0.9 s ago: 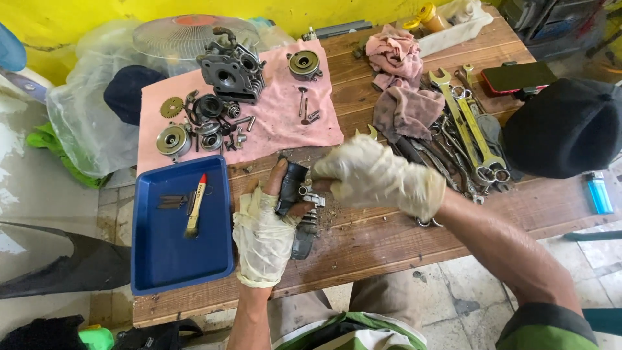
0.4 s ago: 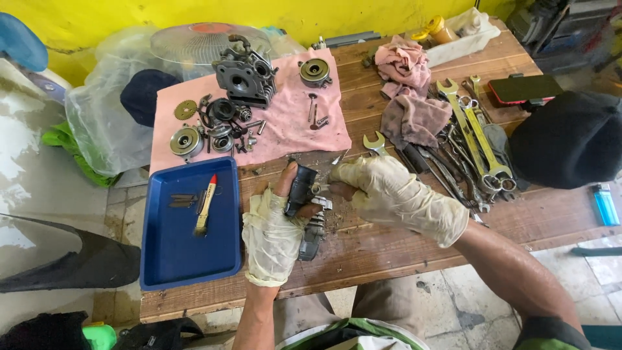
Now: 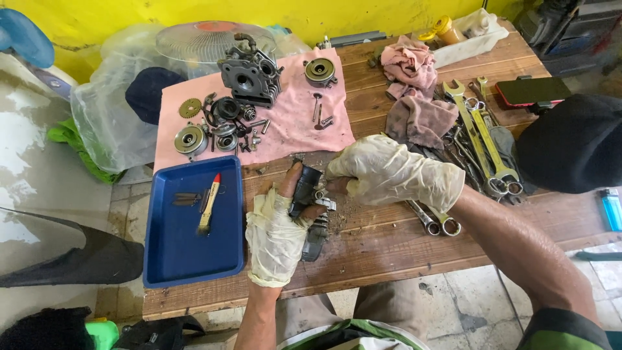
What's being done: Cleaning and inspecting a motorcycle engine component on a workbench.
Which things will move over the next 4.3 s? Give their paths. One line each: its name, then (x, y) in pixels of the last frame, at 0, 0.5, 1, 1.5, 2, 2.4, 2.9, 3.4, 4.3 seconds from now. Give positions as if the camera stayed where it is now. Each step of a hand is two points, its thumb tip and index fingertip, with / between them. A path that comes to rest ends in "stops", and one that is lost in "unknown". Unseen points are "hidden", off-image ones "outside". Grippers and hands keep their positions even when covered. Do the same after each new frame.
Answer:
right hand: (340, 185)/(329, 182) (347, 184)/(329, 185) (350, 187)/(351, 190) (343, 175)/(335, 180) (343, 206)/(332, 208) (354, 187)/(347, 192) (343, 171)/(326, 172) (343, 180)/(327, 184) (350, 186)/(331, 185)

